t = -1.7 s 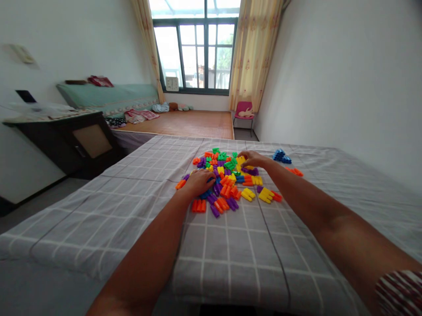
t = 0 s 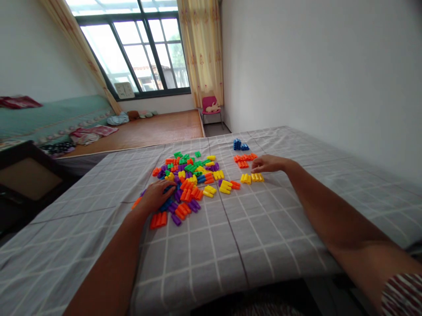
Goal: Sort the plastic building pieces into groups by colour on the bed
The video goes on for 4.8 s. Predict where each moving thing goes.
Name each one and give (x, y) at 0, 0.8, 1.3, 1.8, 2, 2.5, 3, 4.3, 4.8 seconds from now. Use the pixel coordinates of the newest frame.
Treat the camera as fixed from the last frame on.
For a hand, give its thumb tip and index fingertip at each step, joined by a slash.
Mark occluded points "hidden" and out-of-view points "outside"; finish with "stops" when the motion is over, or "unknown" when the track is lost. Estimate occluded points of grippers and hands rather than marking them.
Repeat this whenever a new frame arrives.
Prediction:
yellow building piece: (257, 177) (259, 176) (253, 178) (246, 180) (247, 179) (249, 176) (246, 176) stops
yellow building piece: (226, 187) (226, 187) (226, 187) (226, 187) (226, 187) (226, 187) (226, 187) (258, 187) (260, 186)
yellow building piece: (210, 190) (210, 190) (210, 190) (211, 192) (222, 187) (222, 187) (222, 186) (247, 189) (249, 186)
yellow building piece: (219, 175) (219, 175) (223, 185) hidden hidden hidden hidden hidden hidden
left hand: (176, 189)/(177, 187) (175, 189)/(178, 187) (176, 190)/(178, 187) (176, 190)/(178, 187) (175, 188)/(178, 185) (188, 175)/(192, 174) (219, 183)/(223, 181) (243, 195)/(246, 188) (247, 191)/(245, 185)
right hand: (251, 174)/(255, 173) (262, 181)/(258, 174) (226, 190)/(220, 186) (208, 199)/(205, 190) (220, 183)/(210, 174) (256, 177)/(239, 172) (245, 180)/(240, 174) (264, 192)/(262, 186) (266, 191)/(261, 183)

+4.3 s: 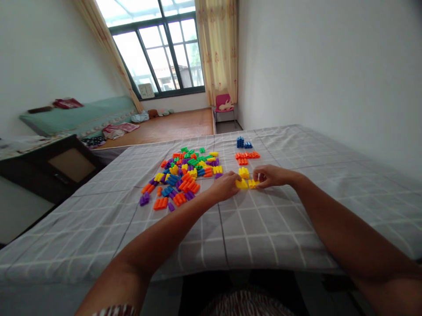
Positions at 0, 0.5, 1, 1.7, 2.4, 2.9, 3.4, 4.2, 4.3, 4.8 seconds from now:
orange building piece: hidden hidden (231, 178) (205, 178) stops
yellow building piece: (214, 154) (214, 154) (214, 154) (214, 154) (212, 156) (210, 154) (227, 159) (257, 168) (257, 168) (253, 171)
left hand: (236, 189)/(241, 183) (242, 187)/(240, 181) (232, 181)/(233, 177) (186, 170)/(187, 169) (179, 170)/(180, 173) (180, 170)/(180, 173) (179, 170)/(180, 173) (179, 169)/(180, 173) (179, 169)/(180, 173) (185, 171)/(187, 170)
right hand: (257, 188)/(257, 182) (261, 188)/(258, 180) (257, 171)/(258, 169) (254, 161)/(253, 161) (212, 161)/(210, 155) (209, 153)/(213, 153) (211, 158)/(208, 155) (257, 167)/(255, 165) (256, 168)/(255, 167) (255, 161)/(255, 159)

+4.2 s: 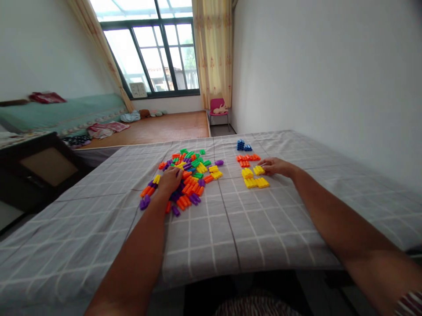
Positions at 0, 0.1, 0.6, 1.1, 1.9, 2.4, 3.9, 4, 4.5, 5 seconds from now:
yellow building piece: (202, 169) (202, 169) (202, 169) (202, 169) (191, 168) (218, 167) hidden hidden hidden hidden
yellow building piece: (181, 165) (181, 165) (181, 165) (181, 165) (180, 166) (194, 169) (255, 171) (256, 171) (253, 175) (253, 175)
left hand: (182, 170)/(181, 174) (182, 170)/(181, 175) (189, 172)/(190, 171) (173, 170)/(178, 167) (176, 164)/(180, 160) (197, 175)/(195, 165) (259, 176)/(252, 167) (259, 175)/(252, 166) (243, 182)/(239, 176) (249, 189)/(248, 179)
right hand: (259, 169)/(257, 167) (259, 170)/(257, 169) (258, 163)/(257, 161) (213, 165)/(210, 164) (192, 173)/(188, 166) (222, 171)/(218, 163) (269, 174)/(268, 174) (270, 180)/(266, 176) (264, 184)/(265, 181) (267, 184)/(269, 180)

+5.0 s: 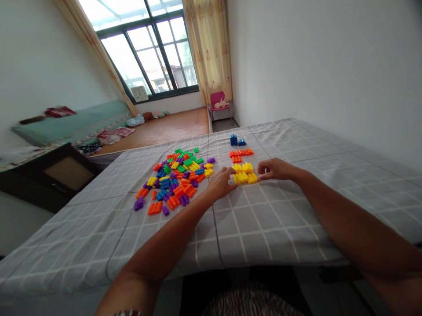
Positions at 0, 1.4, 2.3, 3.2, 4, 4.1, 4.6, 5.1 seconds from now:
yellow building piece: (152, 181) (154, 184) (151, 181) (171, 169) (254, 158) (259, 159) (261, 168) (259, 167)
yellow building piece: (194, 167) (194, 167) (193, 166) (234, 157) (273, 141) (278, 138) (276, 139) (267, 142)
left hand: (238, 186)/(237, 176) (156, 188)/(162, 180) (152, 182)/(157, 176) (175, 174)/(174, 166) (261, 162)/(255, 157) (267, 163)/(259, 158) (264, 172)/(260, 165) (262, 150)/(258, 152)
right hand: (257, 180)/(259, 176) (256, 157)/(259, 164) (193, 171)/(195, 163) (232, 157)/(233, 155) (271, 140)/(272, 139) (277, 137)/(278, 137) (275, 138)/(276, 136) (265, 143)/(265, 140)

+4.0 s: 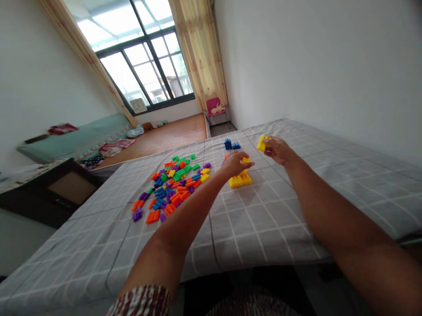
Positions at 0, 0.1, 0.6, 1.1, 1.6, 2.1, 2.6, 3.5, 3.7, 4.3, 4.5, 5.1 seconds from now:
yellow building piece: (246, 161) (252, 161) (255, 170) stops
yellow building piece: (263, 143) (268, 140) (266, 141) (256, 145) (255, 164) (258, 177) (255, 177) (257, 180) stops
green building piece: hidden hidden hidden hidden hidden hidden hidden (185, 172) (185, 172) (183, 174) (188, 171) (263, 153)
left hand: (253, 164)/(248, 159) (260, 165)/(252, 160) (258, 174)/(254, 167) (254, 152)/(251, 154) (238, 175)/(239, 169) (249, 179)/(247, 176) (248, 182)/(247, 178) (178, 186)/(181, 184) (176, 187)/(178, 183) (164, 180)/(170, 181) (169, 182)/(173, 181) (171, 182)/(174, 181)
right hand: (262, 142)/(263, 141) (267, 139)/(269, 138) (265, 139)/(267, 138) (256, 145)/(256, 142) (255, 164)/(255, 161) (258, 178)/(260, 173) (261, 182)/(262, 175) (221, 172)/(227, 173) (197, 180)/(200, 180) (186, 178)/(181, 175) (193, 174)/(189, 171) (269, 157)/(262, 152)

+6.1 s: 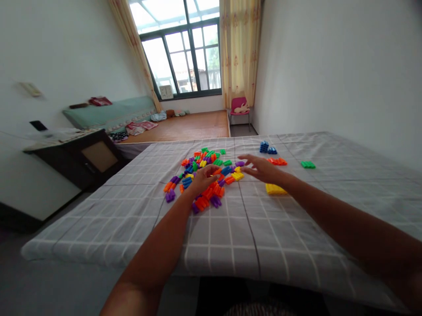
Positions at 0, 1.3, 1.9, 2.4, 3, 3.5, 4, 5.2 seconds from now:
blue building piece: hidden (185, 187) (205, 164) (218, 150) (290, 146) (281, 148) (277, 152) (277, 152)
left hand: (221, 177)/(220, 170) (183, 166)/(187, 162) (191, 164)/(193, 162) (204, 173)/(204, 174) (195, 168)/(197, 167) (193, 168)/(195, 167) (191, 173)/(191, 169) (180, 169)/(184, 165)
right hand: (246, 167)/(241, 160) (193, 199)/(186, 194) (203, 172)/(203, 162) (218, 151)/(223, 147) (285, 150)/(288, 144) (277, 155)/(276, 148) unknown

